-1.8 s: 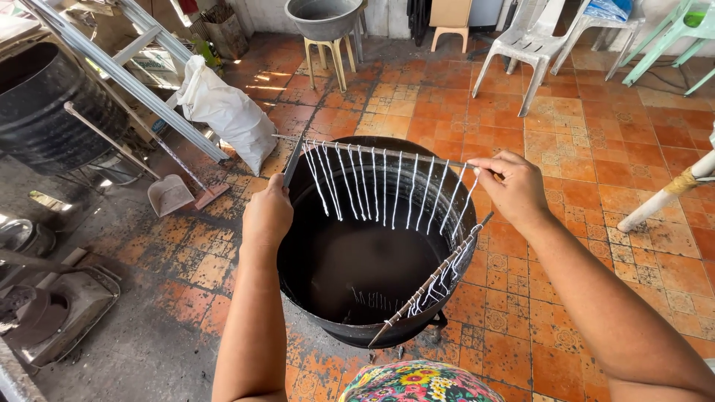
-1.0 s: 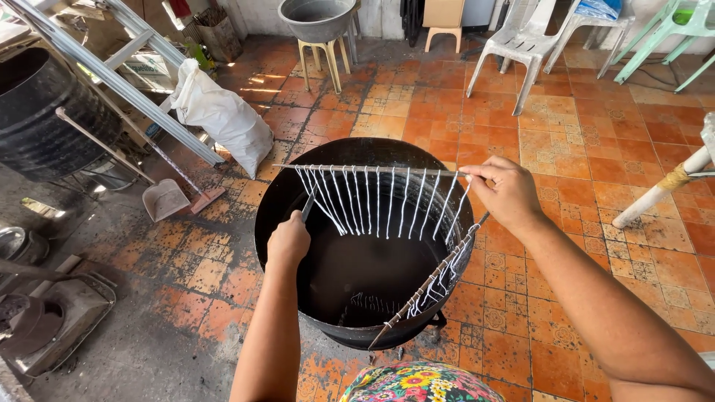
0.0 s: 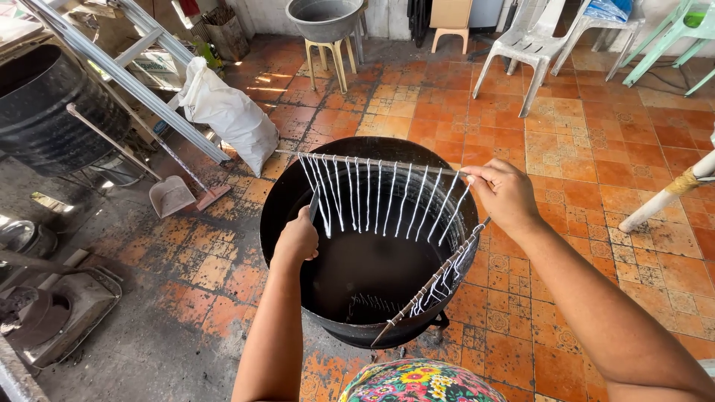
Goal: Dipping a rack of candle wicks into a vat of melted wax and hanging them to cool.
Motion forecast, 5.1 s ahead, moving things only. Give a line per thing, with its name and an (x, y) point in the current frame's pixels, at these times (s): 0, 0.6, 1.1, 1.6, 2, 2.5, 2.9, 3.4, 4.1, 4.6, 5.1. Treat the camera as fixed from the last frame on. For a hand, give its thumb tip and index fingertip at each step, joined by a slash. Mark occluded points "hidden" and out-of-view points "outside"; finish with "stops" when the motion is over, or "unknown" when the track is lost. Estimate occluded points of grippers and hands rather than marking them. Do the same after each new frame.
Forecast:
stick with white wicks: (380, 163) (435, 160) (565, 270) (542, 327) (540, 331) (533, 329) (534, 324) (599, 314) (514, 309) (356, 342) outside
thin metal knife: (314, 205) (325, 206) (437, 296) (460, 345) (447, 345) (433, 361) (447, 386) (466, 276) (364, 317) (199, 394) outside
left hand: (305, 230)/(305, 210) (313, 244)/(312, 207) (419, 346)/(424, 295) (451, 378)/(450, 344) (445, 370)/(438, 346) (441, 384)/(434, 368) outside/(446, 384) (482, 326)/(479, 310) (395, 383)/(384, 357) outside outside
right hand: (473, 177)/(465, 171) (534, 187)/(528, 175) outside (659, 370)/(649, 354) (647, 366)/(638, 355) (647, 368)/(637, 357) (653, 361)/(643, 348) outside/(709, 306) (623, 256)/(608, 249) (450, 256)/(436, 254) (231, 306)/(212, 307)

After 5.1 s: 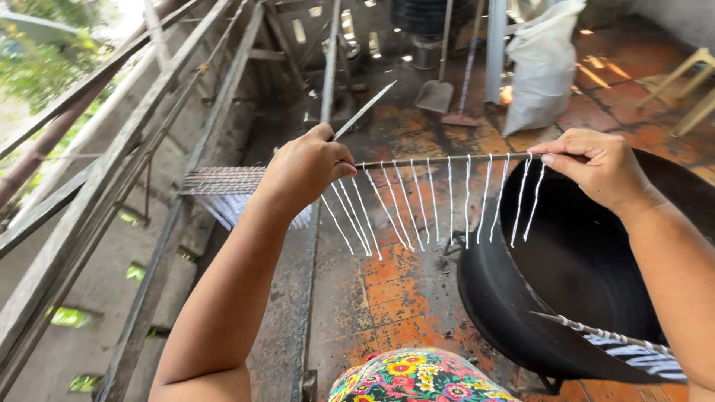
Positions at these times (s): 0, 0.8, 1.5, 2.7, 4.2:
stick with white wicks: (441, 160) (273, 140) (216, 41) (252, 161) (257, 151)
thin metal knife: (360, 114) (175, 124) (119, 178) (198, 284) (203, 282)
left hand: (355, 174)/(348, 166) (195, 177)/(188, 175) (179, 193)/(150, 184) (242, 275)/(224, 282) (245, 282)/(230, 282)
right hand: (544, 157)/(535, 147) (356, 111)/(351, 110) (299, 30)/(298, 29) (304, 155)/(305, 155) (300, 144)/(296, 128)

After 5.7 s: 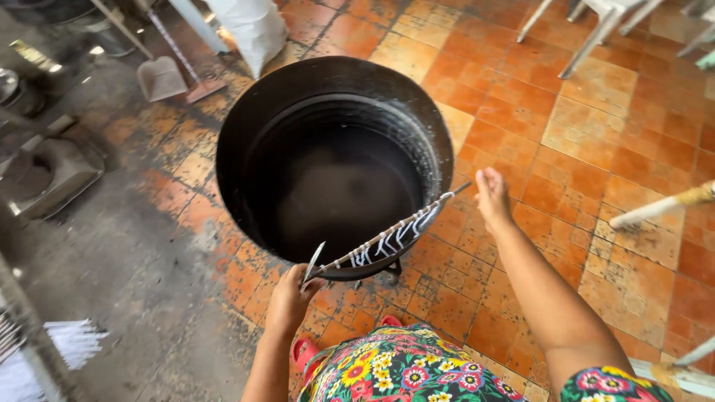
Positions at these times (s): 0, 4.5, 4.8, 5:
stick with white wicks: (385, 233) (448, 125) (364, 40) (342, 43)
thin metal knife: (312, 265) hidden hidden (385, 149)
right hand: (481, 172)/(485, 168) (457, 125)/(451, 119) (463, 89)/(466, 85) (446, 90)/(450, 84)

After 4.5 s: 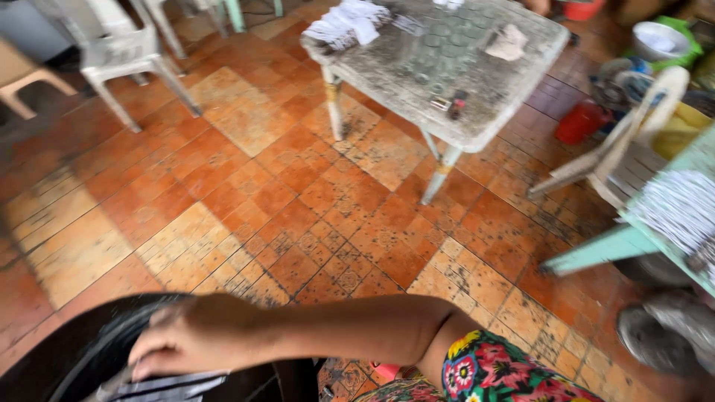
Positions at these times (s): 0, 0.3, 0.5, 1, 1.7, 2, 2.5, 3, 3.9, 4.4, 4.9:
stick with white wicks: (140, 377) outside outside outside outside outside outside outside outside outside outside
right hand: (144, 372)/(136, 363) (81, 391)/(82, 374) outside/(64, 401) outside outside outside outside outside outside outside outside

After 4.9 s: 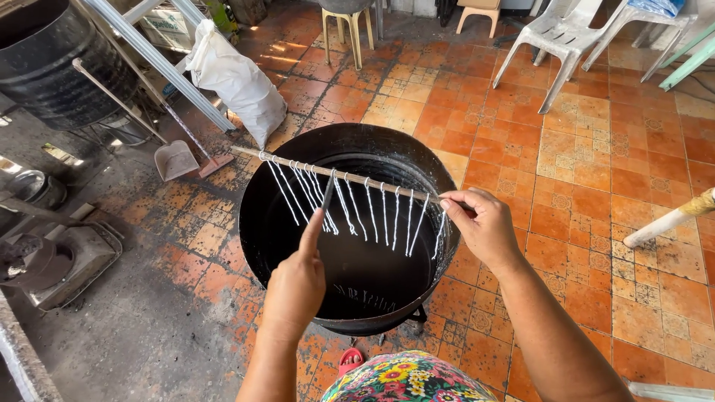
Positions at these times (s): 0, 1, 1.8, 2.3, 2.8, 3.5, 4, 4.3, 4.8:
stick with white wicks: (342, 175) (353, 187) stops
thin metal knife: (327, 195) (288, 196) (334, 202) (287, 194) (316, 202) (358, 210) (337, 206) (333, 206) (324, 202)
left hand: (311, 261)/(316, 211) (275, 250)/(280, 207) (311, 264)/(323, 211) (275, 256)/(279, 205) (296, 266)/(303, 212) (329, 273)/(345, 219) (315, 272)/(325, 217) (310, 271)/(319, 217) (305, 268)/(313, 216)
right hand: (444, 206)/(442, 197) (457, 203)/(455, 202) (458, 208)/(455, 206) (463, 211)/(460, 209) stops

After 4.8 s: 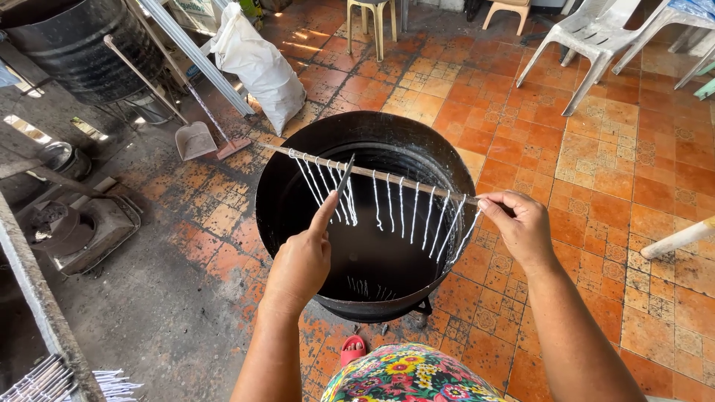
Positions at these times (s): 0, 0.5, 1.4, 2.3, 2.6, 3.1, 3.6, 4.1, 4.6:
stick with white wicks: (372, 173) (377, 172) (381, 166) (382, 169) (383, 168) (384, 170) (383, 173) (386, 176) (387, 179)
thin metal knife: (344, 179) (338, 180) (347, 191) (349, 189) (350, 192) (355, 190) (354, 192) (355, 189) (330, 192)
left hand: (321, 241)/(332, 191) (317, 239)/(326, 192) (325, 248)/(336, 201) (325, 245)/(337, 201) (326, 249)/(338, 204) (328, 248)/(343, 201) (326, 251)/(341, 203) (328, 248)/(342, 200) (309, 254)/(318, 204)
right hand: (481, 201)/(479, 200) (483, 200)/(481, 199) (492, 198)/(489, 197) (492, 200)/(489, 200) (493, 201)/(491, 200) (494, 203)/(491, 202) (493, 205)/(492, 203) (495, 205)/(494, 204) (504, 200)/(501, 197)

